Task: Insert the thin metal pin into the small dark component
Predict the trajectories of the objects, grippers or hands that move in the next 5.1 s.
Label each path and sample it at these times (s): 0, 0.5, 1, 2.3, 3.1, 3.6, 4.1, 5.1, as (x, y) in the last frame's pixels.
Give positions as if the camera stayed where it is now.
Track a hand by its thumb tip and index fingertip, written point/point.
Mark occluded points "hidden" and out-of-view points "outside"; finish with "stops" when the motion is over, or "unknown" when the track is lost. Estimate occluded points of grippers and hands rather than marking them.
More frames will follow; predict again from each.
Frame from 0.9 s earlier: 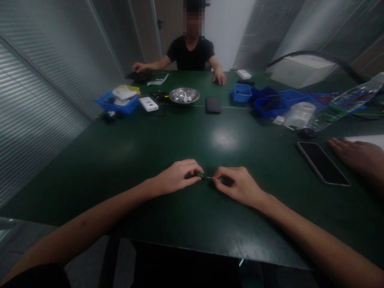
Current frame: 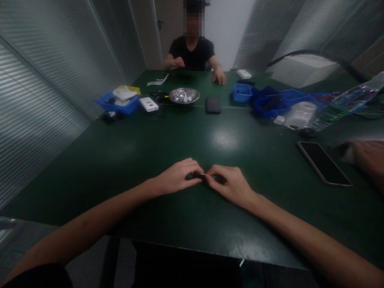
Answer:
thin metal pin: (203, 175) (208, 175) (209, 176) stops
small black oval component: (194, 175) (175, 158) (152, 139) stops
tiny green circuit board: hidden hidden hidden (146, 134) (150, 135) (153, 136) (153, 137) (179, 156)
left hand: (202, 182)/(204, 178) (173, 159)/(181, 159) (148, 142)/(150, 137) (148, 136)/(147, 133) (150, 138)/(151, 133) (151, 138)/(153, 135) (151, 140)/(153, 136) (152, 139)/(156, 140)
right hand: (208, 178)/(208, 181) (214, 178)/(214, 181) (216, 179)/(215, 182) stops

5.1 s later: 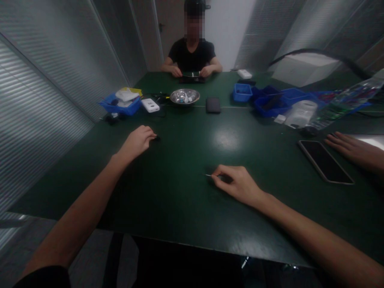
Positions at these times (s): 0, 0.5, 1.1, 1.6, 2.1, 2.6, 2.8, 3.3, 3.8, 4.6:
small black oval component: (155, 138) (192, 166) (193, 170) (192, 170) (192, 171) (194, 171) (192, 173) (162, 144) (152, 135) (152, 135)
tiny green circuit board: (180, 154) (197, 167) (198, 171) (198, 171) (198, 171) hidden hidden hidden (144, 140) hidden
left hand: (153, 139)/(158, 139) (193, 168)/(199, 166) (198, 177)/(205, 170) (198, 177)/(204, 171) (198, 177)/(204, 170) (198, 178)/(204, 171) (191, 179)/(201, 174) (161, 147)/(166, 142) (138, 133)/(145, 126) (149, 135)/(150, 133)
right hand: (215, 179)/(215, 182) (214, 177)/(215, 180) (213, 178)/(214, 181) (212, 178)/(213, 181) (212, 178)/(214, 182) (208, 176)/(209, 179) (212, 176)/(212, 179) (217, 175)/(216, 177) stops

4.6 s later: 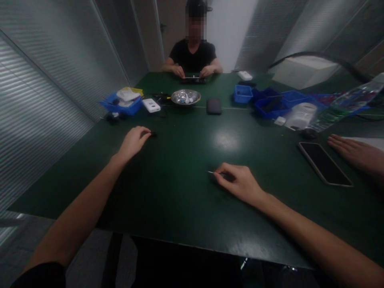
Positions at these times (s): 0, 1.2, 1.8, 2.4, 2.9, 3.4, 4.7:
small black oval component: (152, 135) (152, 135) (152, 135) (152, 135) (152, 137) (152, 136) (195, 175)
tiny green circuit board: hidden (147, 135) hidden hidden hidden hidden (198, 175)
left hand: (150, 135)/(150, 133) (147, 136)/(147, 132) (153, 137)/(153, 133) (154, 137)/(154, 135) (156, 140)/(157, 137) (156, 141)/(156, 136) (199, 181)/(201, 177)
right hand: (217, 175)/(216, 178) (217, 176)/(216, 179) (215, 176)/(215, 179) (215, 177)/(215, 179) (216, 178)/(215, 179) (216, 177)/(215, 180) (210, 180)/(211, 183)

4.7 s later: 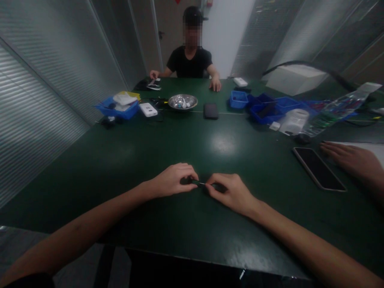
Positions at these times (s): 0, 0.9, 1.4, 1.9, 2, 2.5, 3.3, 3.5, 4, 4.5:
small black oval component: (192, 182) (191, 182) (156, 144) (152, 144) stops
tiny green circuit board: (196, 182) hidden hidden hidden hidden hidden (144, 142) hidden hidden hidden
left hand: (197, 188)/(198, 184) (194, 189)/(198, 186) (155, 147)/(159, 144) (145, 143)/(148, 137) (144, 143)/(143, 136) (141, 138)/(139, 137) (144, 141)/(144, 137) (143, 139)/(144, 135) (148, 139)/(150, 136) (150, 142)/(153, 139)

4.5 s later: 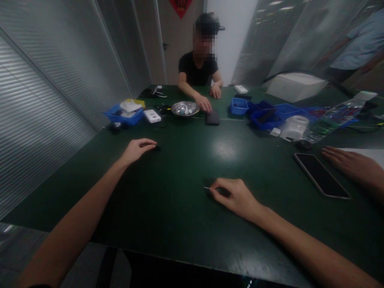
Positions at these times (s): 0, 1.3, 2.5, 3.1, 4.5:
small black oval component: (156, 148) (153, 149) (164, 157) (192, 181) (159, 147)
tiny green circuit board: hidden (158, 149) (168, 159) (197, 183) hidden
left hand: (154, 147)/(157, 144) (158, 154)/(159, 150) (170, 161)/(171, 160) (197, 188)/(201, 185) (158, 149)/(162, 146)

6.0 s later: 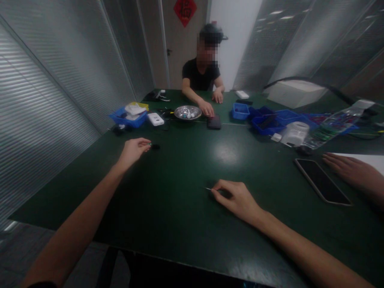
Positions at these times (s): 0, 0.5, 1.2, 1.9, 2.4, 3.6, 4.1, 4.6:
small black oval component: (155, 147) (155, 147) (155, 147) (155, 147) (155, 147) (175, 160) (194, 182) (195, 183)
tiny green circuit board: (150, 146) hidden hidden hidden hidden (179, 161) (200, 184) hidden
left hand: (151, 147)/(151, 143) (156, 147)/(156, 144) (156, 146)/(156, 144) (155, 147)/(158, 147) (156, 149)/(159, 147) (178, 164)/(181, 161) (200, 188)/(203, 185) (199, 189)/(204, 186)

